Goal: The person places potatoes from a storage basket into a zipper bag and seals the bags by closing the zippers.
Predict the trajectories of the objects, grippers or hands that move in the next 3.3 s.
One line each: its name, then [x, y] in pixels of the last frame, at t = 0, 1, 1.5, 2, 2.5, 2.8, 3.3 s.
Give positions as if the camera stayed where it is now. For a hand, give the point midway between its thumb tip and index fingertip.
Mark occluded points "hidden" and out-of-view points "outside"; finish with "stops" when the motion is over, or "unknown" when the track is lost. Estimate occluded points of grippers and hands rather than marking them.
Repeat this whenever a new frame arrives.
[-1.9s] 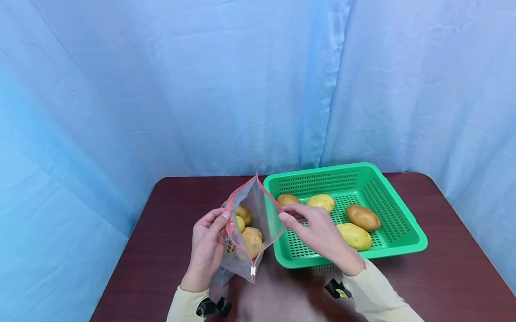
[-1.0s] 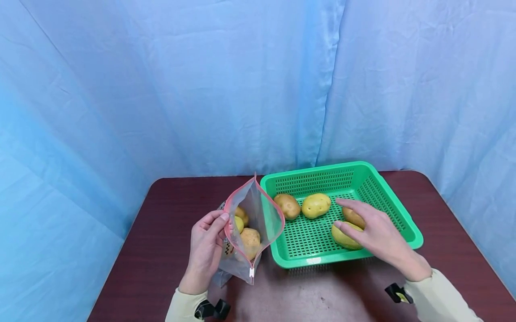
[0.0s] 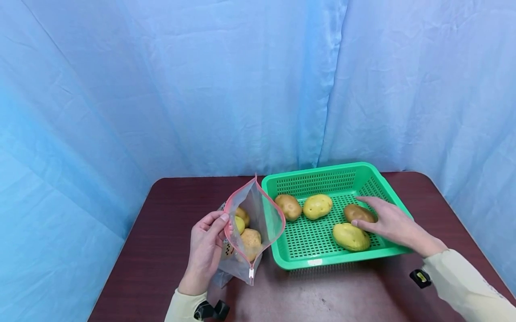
large brown potato: [360, 216] [358, 215] [360, 207] [361, 205] [356, 208] [351, 212] [336, 214]
right hand: [357, 209] [354, 211] [357, 204] [358, 201] [355, 205] [351, 208] [338, 209]

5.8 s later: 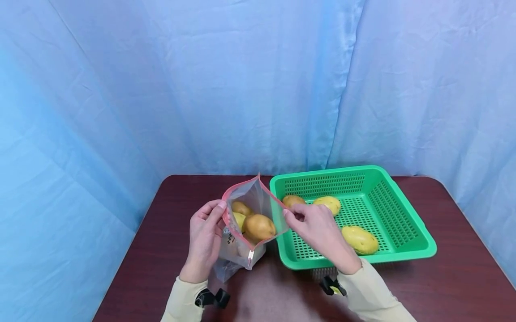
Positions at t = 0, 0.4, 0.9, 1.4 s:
clear zipper bag with red rim: [250, 228] [246, 228] [247, 219] [252, 217]
large brown potato: [260, 227] [253, 224] [239, 234] [241, 237]
left hand: [230, 202] [223, 210] [216, 200] [231, 202]
right hand: [292, 218] [274, 199] [279, 195] [293, 200]

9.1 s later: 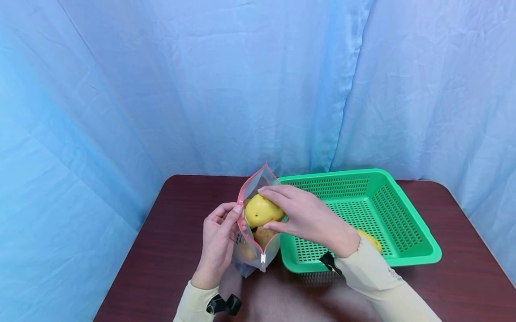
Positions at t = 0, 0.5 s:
yellow potato: [264, 210] [263, 223]
right hand: [267, 212] [283, 197]

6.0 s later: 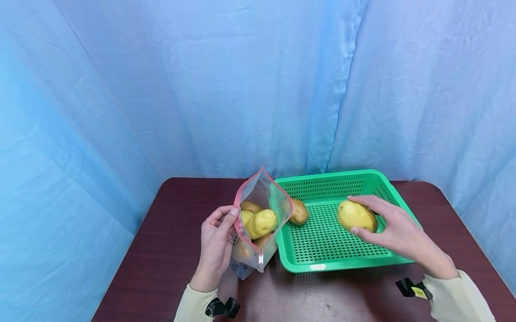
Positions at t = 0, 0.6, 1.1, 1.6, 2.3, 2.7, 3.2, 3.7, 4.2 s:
long yellow potato: [357, 217] [343, 211] [328, 204] [299, 197] [270, 195] [265, 196] [261, 195] [254, 202] [254, 202]
right hand: [352, 215] [342, 208] [326, 202] [300, 196] [272, 197] [265, 198] [264, 198] [290, 197] unknown

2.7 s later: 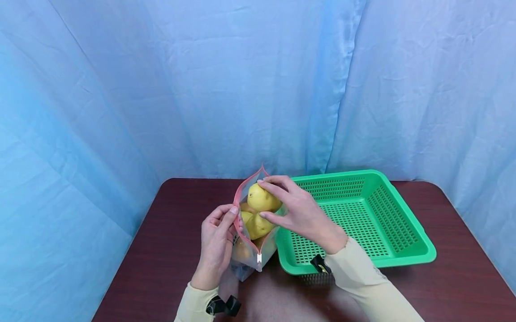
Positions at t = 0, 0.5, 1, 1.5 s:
long yellow potato: [264, 197] [261, 196] [253, 203] [253, 203]
right hand: [264, 200] [264, 199] [289, 197] unknown

